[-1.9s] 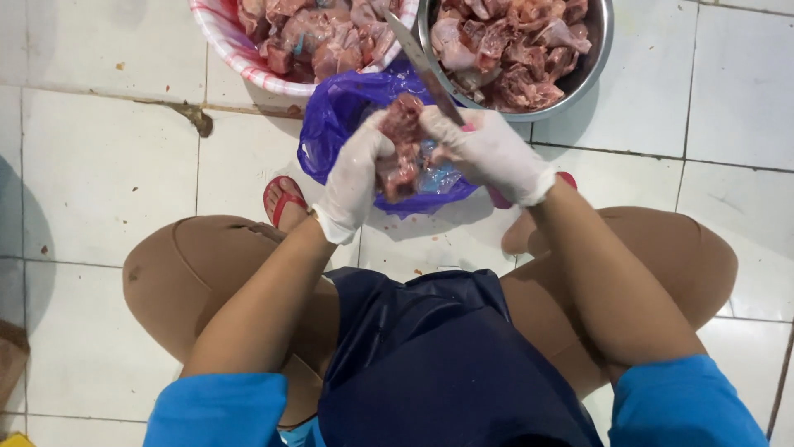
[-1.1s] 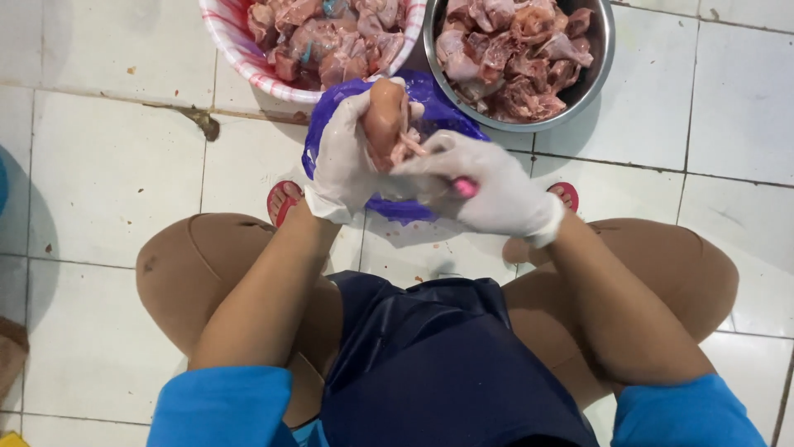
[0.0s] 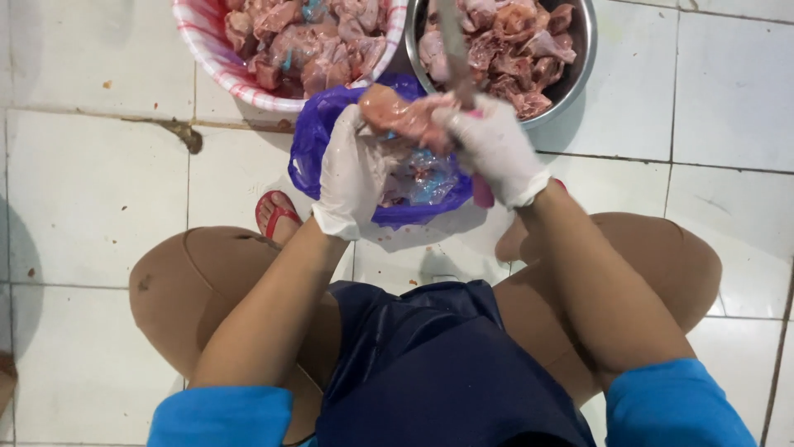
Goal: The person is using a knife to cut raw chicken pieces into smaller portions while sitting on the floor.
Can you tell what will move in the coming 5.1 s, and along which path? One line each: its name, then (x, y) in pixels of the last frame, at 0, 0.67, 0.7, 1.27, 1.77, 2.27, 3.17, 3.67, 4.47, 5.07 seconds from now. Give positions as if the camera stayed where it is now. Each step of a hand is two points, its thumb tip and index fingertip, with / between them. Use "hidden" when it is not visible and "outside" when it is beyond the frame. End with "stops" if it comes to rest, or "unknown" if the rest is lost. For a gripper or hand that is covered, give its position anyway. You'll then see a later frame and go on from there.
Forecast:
knife with pink handle: (464, 89) (517, 65) (515, 61) (494, 87) (480, 88) (498, 106) (458, 125) (458, 104) (471, 100) (504, 85)
raw chicken wing: hidden hidden hidden hidden (434, 118) (426, 112) (417, 126) (410, 126) (421, 124) (448, 106)
left hand: (357, 100)/(375, 100) (294, 58)/(282, 50) (311, 58)/(304, 52) (358, 76)/(361, 60) (379, 106)/(382, 128) (413, 169)/(377, 139) (426, 156)/(421, 155) (382, 120)/(395, 145) (421, 147)/(423, 143) (440, 165)/(432, 116)
right hand: (429, 106)/(434, 112) (482, 81)/(491, 52) (479, 80)/(488, 54) (473, 94)/(466, 76) (452, 78)/(432, 129) (441, 116)/(454, 108) (413, 128)/(434, 92) (410, 129)/(431, 94) (425, 117)/(453, 83) (462, 90)/(459, 84)

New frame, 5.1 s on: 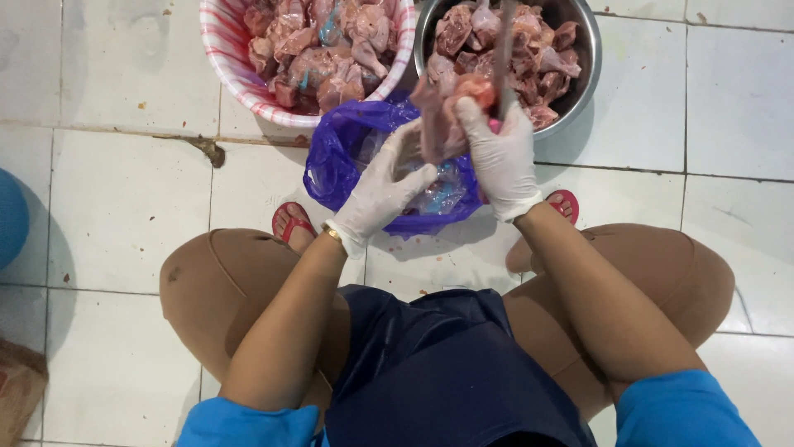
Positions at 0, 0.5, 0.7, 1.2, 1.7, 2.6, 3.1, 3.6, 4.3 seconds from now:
knife with pink handle: (499, 93) (481, 99) (465, 100) (422, 102) (409, 139) (417, 136) (410, 132) (455, 119) (434, 118)
raw chicken wing: (447, 114) (393, 131) (386, 123) (366, 120) (365, 116) (364, 119) (362, 118) (363, 117) (383, 122)
left hand: (439, 168)/(433, 124) (398, 127)/(398, 129) (390, 127)/(388, 125) (377, 115)/(369, 111) (385, 123)/(367, 116) (398, 115)/(385, 112) (378, 128)/(394, 120) (384, 121)/(383, 111) (390, 138)/(405, 118)
right hand: (458, 99)/(457, 94) (482, 90)/(473, 95) (443, 133)/(436, 110) (434, 126)/(429, 97) (419, 139)/(415, 103) (417, 142)/(416, 114) (432, 151)/(417, 120) (462, 112)/(439, 104) (446, 133)/(433, 99)

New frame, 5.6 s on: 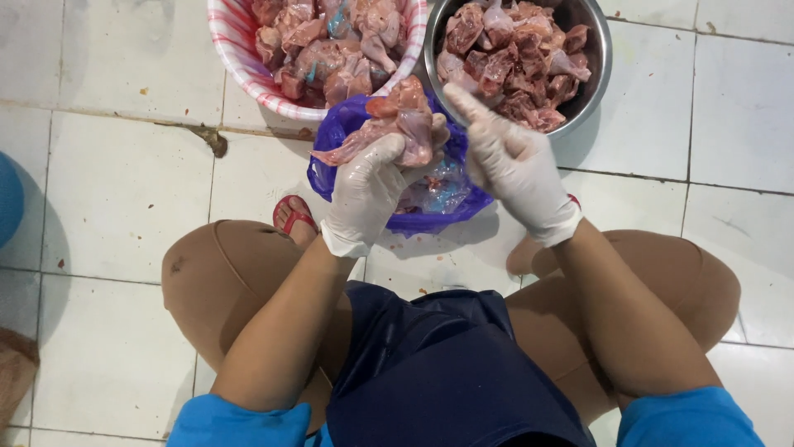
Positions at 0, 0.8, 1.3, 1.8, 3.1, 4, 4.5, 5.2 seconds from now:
knife with pink handle: (459, 122) (435, 141) (501, 107) (428, 155) (428, 167) (473, 96) (469, 131) (487, 110)
raw chicken wing: (397, 124) (397, 128) (403, 129) (393, 134) (391, 133) (444, 148) (436, 161) (437, 164)
left hand: (403, 142)/(432, 127) (399, 140)/(408, 138) (396, 143)/(406, 175) (387, 141)/(418, 147) (384, 160)/(388, 173) (434, 188)/(443, 156) (425, 167)/(418, 154) (396, 139)/(407, 157)
right hand: (472, 131)/(452, 92) (425, 149)/(434, 107) (518, 91)/(480, 72) (432, 175)/(431, 118) (434, 187)/(434, 127) (417, 150)/(432, 125) (431, 172)/(428, 126) (446, 119)/(456, 104)

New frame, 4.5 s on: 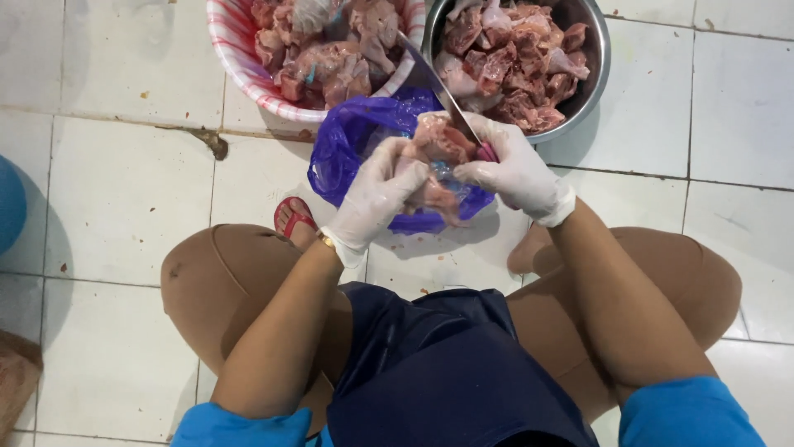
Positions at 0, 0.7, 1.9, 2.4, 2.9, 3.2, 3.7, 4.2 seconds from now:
knife with pink handle: (469, 130) (486, 109) (532, 99) (530, 105) (500, 107) (488, 104) (478, 108) (495, 89)
raw chicken wing: (437, 161) (438, 164) (532, 40) stops
clear plastic bag of chicken: (325, 65) (325, 65) (325, 65) (333, 55) (328, 55) (321, 60) (327, 70) (310, 56)
left hand: (425, 167)/(419, 154) (397, 139)/(407, 158) (399, 63)/(370, 52) (357, 12)/(375, 44) (355, 99)/(322, 72) (330, 57)/(311, 64) (298, 80)/(292, 81) (258, 49)/(258, 50)
right hand: (432, 172)/(428, 126) (446, 119)/(456, 104) (517, 113)/(517, 91) (515, 111)/(515, 88) (486, 116)/(486, 95) (475, 116)/(473, 95) (463, 116)/(463, 99) (477, 98)/(473, 79)

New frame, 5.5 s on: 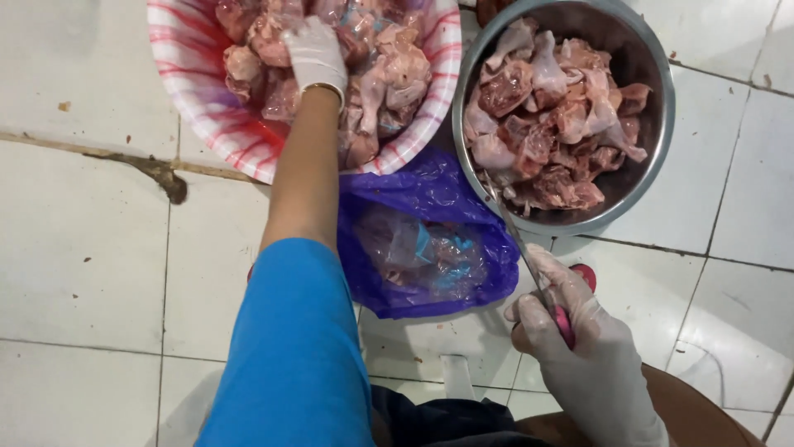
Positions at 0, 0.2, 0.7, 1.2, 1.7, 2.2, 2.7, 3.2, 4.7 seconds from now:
knife with pink handle: (536, 279) (525, 277) (553, 325) (541, 384) (584, 366) outside (622, 409) outside outside
raw chicken thigh piece: (298, 43) (304, 36) (294, 40) outside outside (491, 443) (520, 429) outside (486, 408)
left hand: (327, 48)/(322, 31) (338, 44)/(327, 36) (278, 7)/(288, 18) outside/(553, 396) outside (449, 404)/(439, 426) (480, 416)/(471, 439) (506, 426)/(496, 403) (453, 368)/(467, 345)
right hand: (530, 308)/(534, 253) (519, 307)/(523, 248) (539, 343)/(532, 270) (480, 422)/(483, 378) (586, 387)/(531, 366) outside (584, 412)/(578, 429) outside outside

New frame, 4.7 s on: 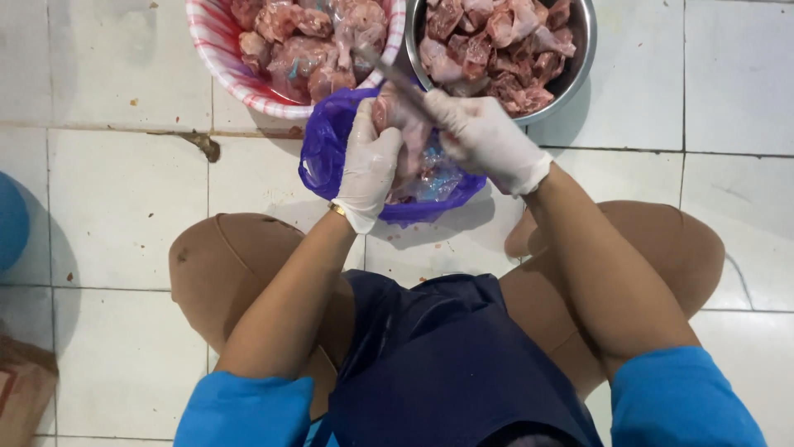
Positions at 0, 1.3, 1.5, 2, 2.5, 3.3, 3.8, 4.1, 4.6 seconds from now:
knife with pink handle: (428, 112) (459, 95) (487, 85) (482, 76) (453, 66) (419, 126) (424, 109) (424, 96) (417, 120)
raw chicken thigh piece: (404, 130) (409, 114) (417, 117) (416, 121) (415, 139) (411, 129) (408, 119) (416, 125) (415, 132)
left hand: (393, 139)/(397, 115) (369, 94)/(397, 77) (381, 106)/(388, 84) (414, 130)/(393, 113) (429, 148)/(432, 146) (425, 138)/(424, 137) (405, 112)/(424, 110) (406, 114)/(422, 103) (409, 127)/(417, 106)
right hand: (428, 98)/(460, 147) (426, 146)/(428, 124) (449, 117)/(447, 123) (445, 92)/(442, 84) (451, 81)/(469, 33) (419, 136)/(425, 86) (426, 115)/(426, 68) (431, 105)/(427, 69) (420, 127)/(418, 72)

